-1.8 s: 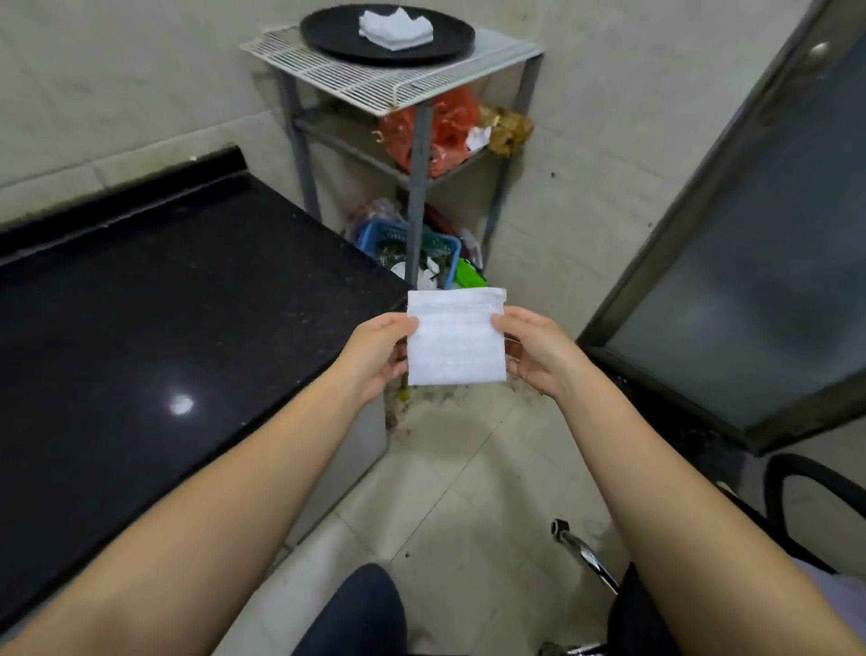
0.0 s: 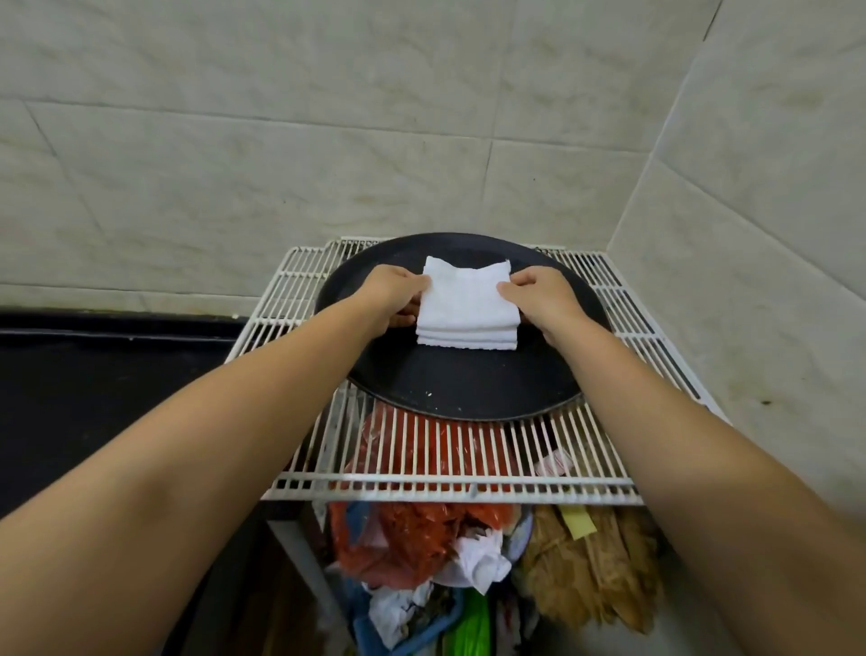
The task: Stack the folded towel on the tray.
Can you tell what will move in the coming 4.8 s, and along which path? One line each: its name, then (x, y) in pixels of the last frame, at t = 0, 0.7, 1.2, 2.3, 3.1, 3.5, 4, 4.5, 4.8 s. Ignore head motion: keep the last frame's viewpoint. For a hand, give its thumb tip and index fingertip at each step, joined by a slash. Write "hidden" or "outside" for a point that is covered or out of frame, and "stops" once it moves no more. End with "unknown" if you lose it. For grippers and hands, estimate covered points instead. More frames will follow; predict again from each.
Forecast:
white towel: (468, 295) (261, 357) hidden hidden hidden hidden hidden hidden hidden
left hand: (428, 279)/(428, 291) outside outside outside outside outside unknown
right hand: (502, 286)/(512, 295) outside outside outside outside outside outside outside outside

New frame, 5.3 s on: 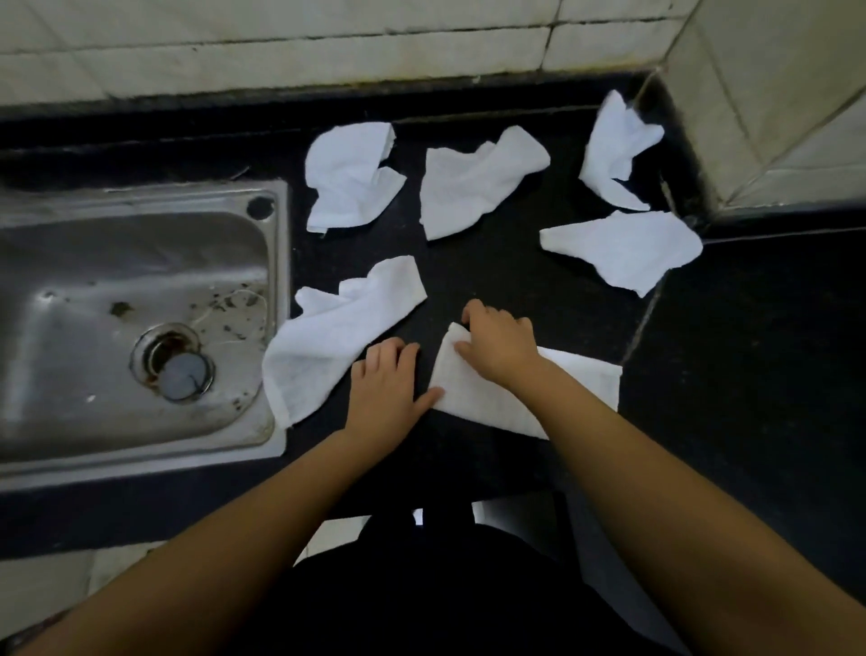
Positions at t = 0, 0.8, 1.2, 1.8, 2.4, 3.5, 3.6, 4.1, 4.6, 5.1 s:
white towel: (521, 388) (533, 330) (508, 377) (511, 338) (511, 377) (539, 500) (579, 605) hidden hidden hidden
left hand: (441, 381)/(416, 337) (481, 326)/(484, 330) (462, 380)/(452, 394) (477, 305)/(458, 295) (467, 334)/(461, 333) (513, 416)/(525, 429) (559, 485)/(569, 501) outside unknown
right hand: (458, 336)/(465, 313) (573, 326)/(579, 316) (532, 396)/(531, 394) (540, 312)/(545, 287) (532, 356)/(537, 353) (579, 474)/(577, 449) (619, 565)/(616, 533) outside unknown

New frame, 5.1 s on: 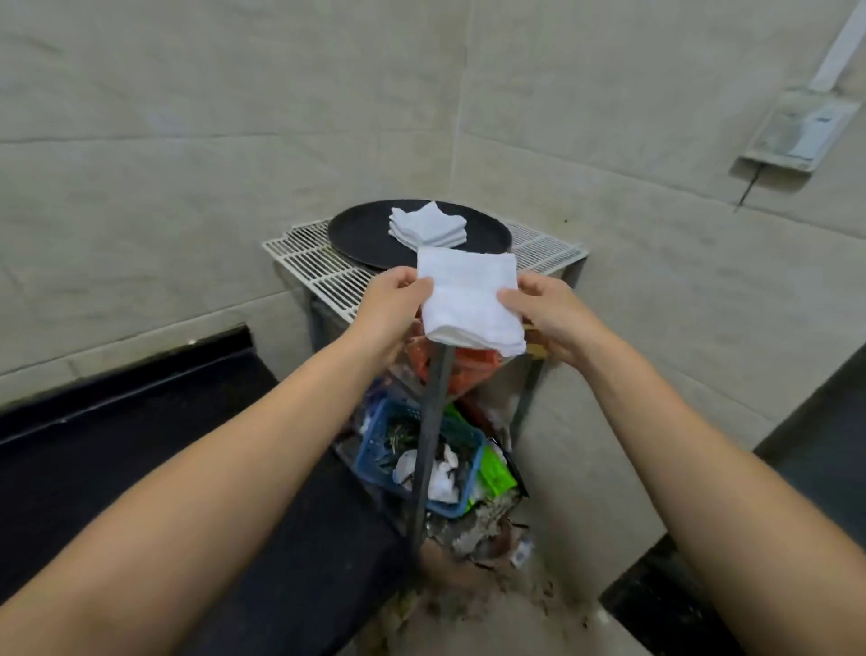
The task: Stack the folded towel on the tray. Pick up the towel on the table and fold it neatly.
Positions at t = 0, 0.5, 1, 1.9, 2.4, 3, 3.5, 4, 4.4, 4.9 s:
white towel: (470, 299) (434, 191) (426, 219) hidden hidden hidden hidden hidden hidden hidden
left hand: (429, 283)/(433, 293) (408, 194)/(408, 196) (405, 221)/(403, 226) unknown
right hand: (497, 292)/(489, 283) (446, 187)/(455, 186) (438, 216)/(442, 213) outside unknown

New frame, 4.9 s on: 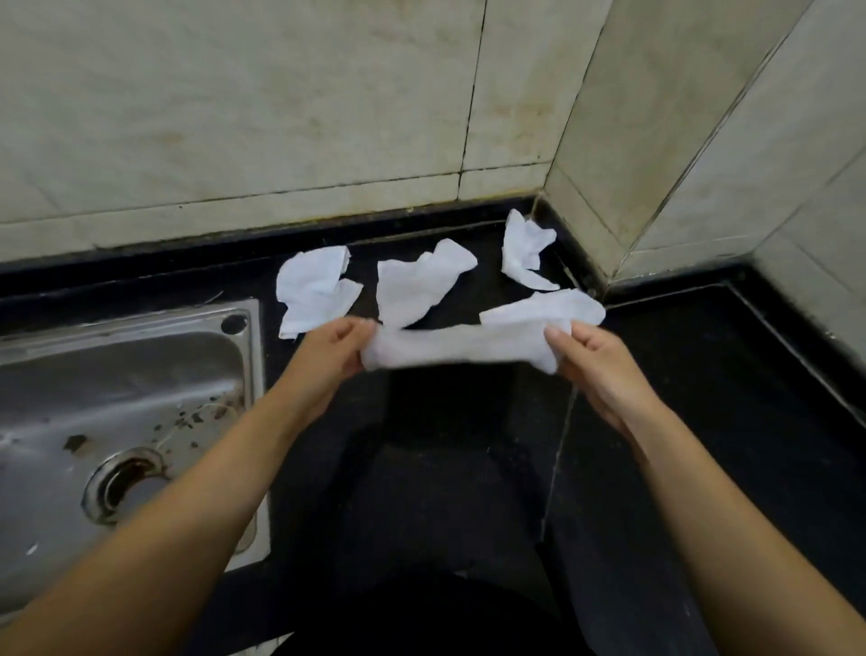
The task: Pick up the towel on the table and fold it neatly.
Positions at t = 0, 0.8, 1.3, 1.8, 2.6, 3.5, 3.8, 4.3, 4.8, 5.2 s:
white towel: (460, 345) (464, 429) (463, 426) (457, 432) (444, 364) (449, 414) (451, 415) (507, 467) outside hidden
left hand: (373, 324)/(387, 332) (403, 390)/(395, 380) (389, 438)/(377, 424) (385, 451)/(367, 429) (415, 403)/(425, 396) (421, 387)/(398, 382) (426, 393)/(416, 388) (476, 446)/(482, 441) outside unknown
right hand: (547, 331)/(531, 337) (536, 412)/(542, 407) (399, 394)/(398, 375) (397, 398)/(394, 380) (482, 393)/(485, 388) (483, 387)/(498, 384) (474, 398)/(478, 395) (537, 462)/(531, 457) outside unknown

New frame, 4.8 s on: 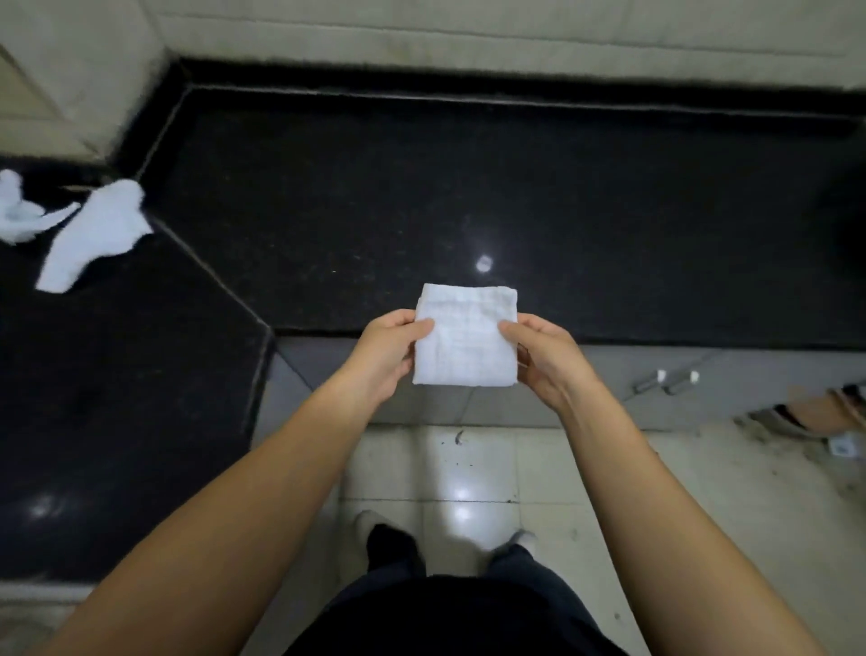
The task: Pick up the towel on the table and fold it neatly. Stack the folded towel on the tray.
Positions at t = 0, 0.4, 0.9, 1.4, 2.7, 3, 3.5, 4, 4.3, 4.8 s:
white towel: (465, 335) outside outside outside outside outside hidden hidden hidden hidden
left hand: (430, 325)/(435, 322) (853, 388)/outside outside outside outside outside outside (652, 454)/(630, 469) (494, 433)/(488, 451) (181, 367)/(185, 383)
right hand: (500, 325)/(491, 324) outside outside outside outside outside outside (658, 419)/(627, 405) (496, 398)/(483, 384) (229, 323)/(244, 325)

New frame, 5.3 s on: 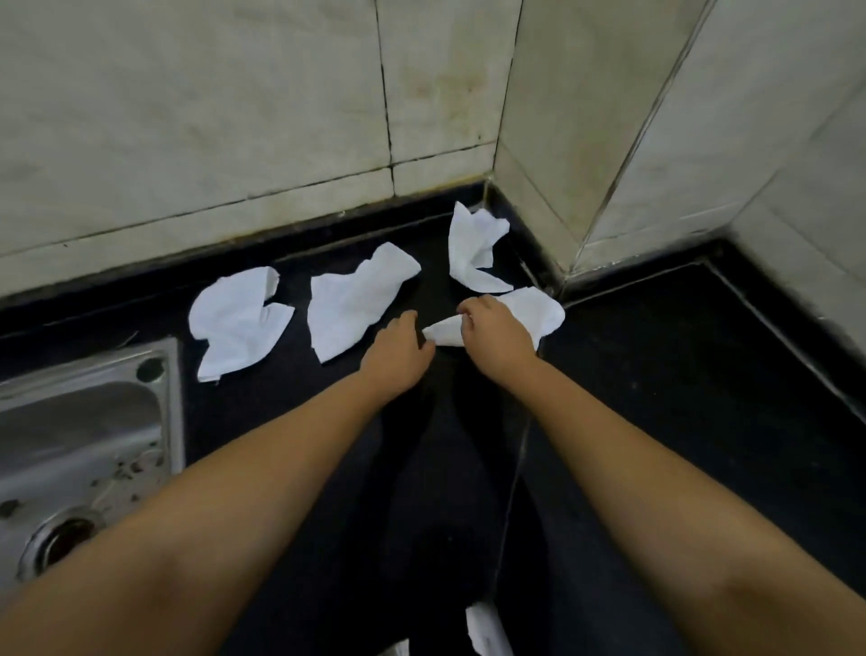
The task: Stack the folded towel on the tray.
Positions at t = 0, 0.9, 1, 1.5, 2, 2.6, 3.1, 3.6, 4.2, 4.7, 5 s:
white towel: (507, 319) (443, 367) (439, 392) (454, 433) (442, 334) (412, 459) (411, 435) (414, 438) (383, 321) (385, 441) (388, 424)
left hand: (431, 340)/(413, 318) (423, 357)/(431, 358) (404, 349)/(413, 356) (423, 429)/(412, 444) (339, 319)/(337, 330) (333, 486)/(334, 494) (337, 407)/(325, 400) (337, 459)/(303, 420) (333, 340)/(331, 354) (346, 450)/(342, 469) (344, 398)/(334, 409)
right hand: (468, 315)/(463, 313) (457, 309)/(431, 309) (453, 325)/(433, 313) (434, 336)/(427, 343) (578, 263)/(559, 272) (511, 472)/(508, 486) (489, 401)/(497, 392) (343, 411)/(345, 396) (412, 321)/(405, 313) (410, 434)/(410, 438) (400, 385)/(404, 372)

